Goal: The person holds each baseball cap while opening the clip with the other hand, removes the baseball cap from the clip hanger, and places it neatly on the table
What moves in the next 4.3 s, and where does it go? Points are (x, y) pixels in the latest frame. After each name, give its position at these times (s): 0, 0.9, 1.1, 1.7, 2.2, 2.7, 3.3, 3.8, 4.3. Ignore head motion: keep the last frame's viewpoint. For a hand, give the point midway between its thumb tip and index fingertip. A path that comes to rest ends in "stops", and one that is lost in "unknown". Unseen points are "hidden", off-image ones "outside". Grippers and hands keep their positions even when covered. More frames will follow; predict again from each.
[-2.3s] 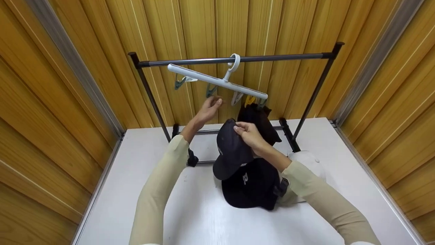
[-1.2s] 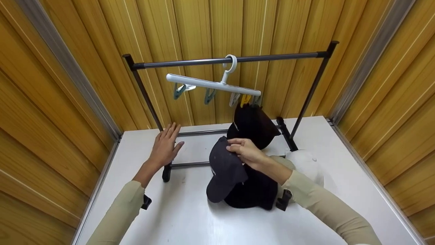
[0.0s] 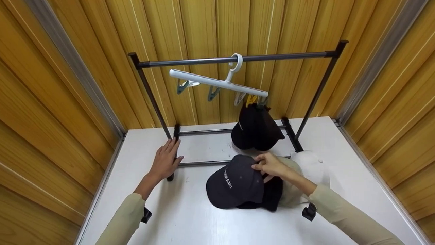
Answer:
left hand: (185, 150) (184, 152) (186, 153) (188, 153) (194, 155) (230, 139) (253, 100) (256, 97) (257, 98)
right hand: (256, 166) (268, 167) (272, 162) (280, 146) (283, 148) (279, 140) (269, 125) (265, 118) (260, 116)

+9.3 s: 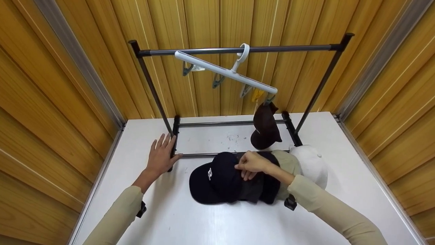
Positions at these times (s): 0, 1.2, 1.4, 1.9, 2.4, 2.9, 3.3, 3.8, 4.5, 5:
brown baseball cap: (266, 127) (266, 127) (266, 127) (266, 127) (263, 127) (260, 128) (258, 128) stops
left hand: (182, 147) (220, 132) (232, 129) (259, 115) (271, 100) (271, 100) (269, 100) (267, 102) (269, 97) (253, 101)
right hand: (240, 172) (274, 134) (283, 124) (278, 119) (273, 117) (273, 121) (268, 118) (266, 119) stops

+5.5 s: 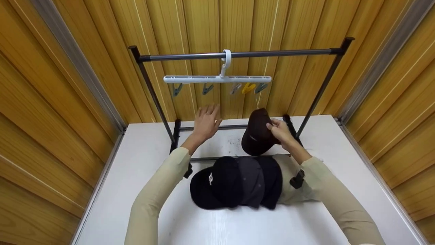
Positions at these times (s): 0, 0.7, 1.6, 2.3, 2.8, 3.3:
brown baseball cap: (258, 133) (269, 128) (241, 131) (211, 155) (204, 174) (203, 181)
left hand: (224, 114) (193, 136) (184, 145) unknown
right hand: (270, 124) (285, 116) (259, 116) (225, 136) (216, 156) (220, 170)

